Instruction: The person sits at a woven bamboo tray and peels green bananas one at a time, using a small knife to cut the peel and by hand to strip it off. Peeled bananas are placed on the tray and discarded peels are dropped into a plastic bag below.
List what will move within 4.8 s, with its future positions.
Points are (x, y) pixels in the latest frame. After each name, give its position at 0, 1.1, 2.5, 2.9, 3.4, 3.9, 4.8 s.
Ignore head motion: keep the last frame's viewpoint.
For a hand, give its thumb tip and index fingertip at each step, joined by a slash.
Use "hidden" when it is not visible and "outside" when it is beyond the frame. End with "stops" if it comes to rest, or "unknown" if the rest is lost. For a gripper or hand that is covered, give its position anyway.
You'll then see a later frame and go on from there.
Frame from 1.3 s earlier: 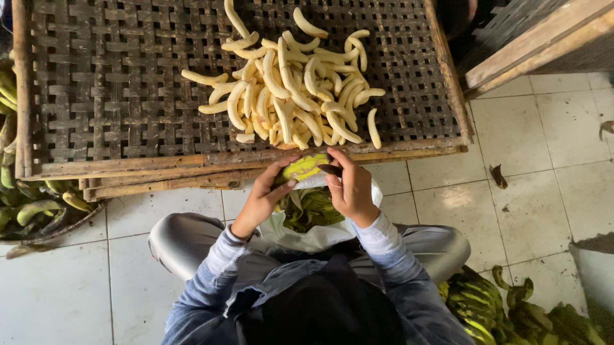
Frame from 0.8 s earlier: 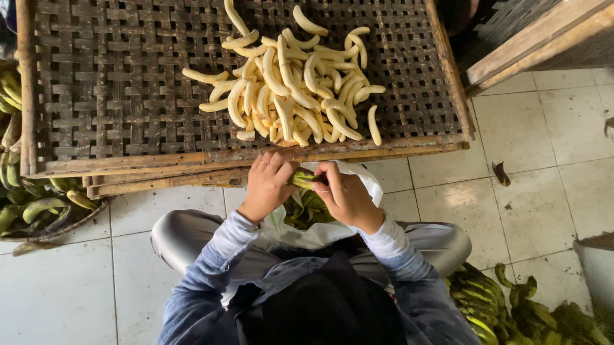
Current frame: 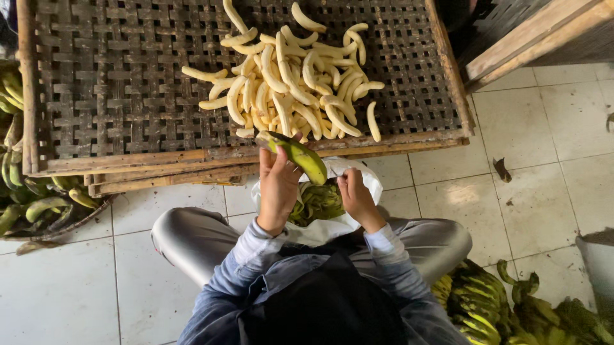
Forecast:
banana: (299, 156) (307, 140) (320, 154) (304, 130) (302, 117) (264, 120) (321, 42)
small knife with teal handle: (339, 177) hidden (344, 147) (331, 157) (337, 154) (368, 196) (391, 141)
banana peel: hidden hidden hidden hidden (320, 136) (334, 182) (317, 199)
left hand: (278, 151)/(282, 138) (306, 137)/(310, 121) (309, 151)/(317, 142) (296, 127)/(299, 120) (315, 127)/(312, 119) (278, 124)/(278, 114) (293, 172)/(292, 161)
right hand: (339, 179)/(345, 174) (332, 184)/(317, 172) (332, 143)/(331, 141) (317, 152)/(324, 148) (328, 135)/(325, 136) (348, 179)/(349, 180) (384, 120)/(396, 105)

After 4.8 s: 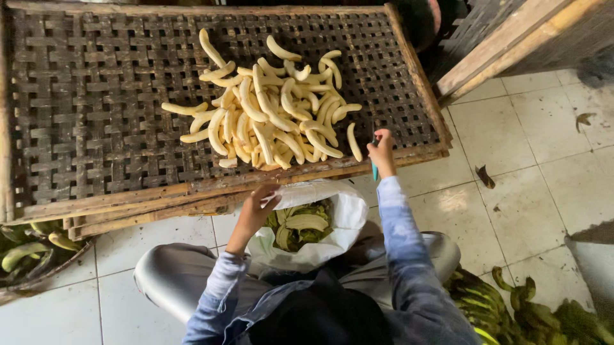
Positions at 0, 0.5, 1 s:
small knife with teal handle: (374, 158) (376, 142) (376, 142)
left hand: (280, 197)/(278, 186) (272, 207)/(273, 194) (297, 211)/(298, 199)
right hand: (365, 138)/(375, 123) (406, 120)/(428, 108) unknown

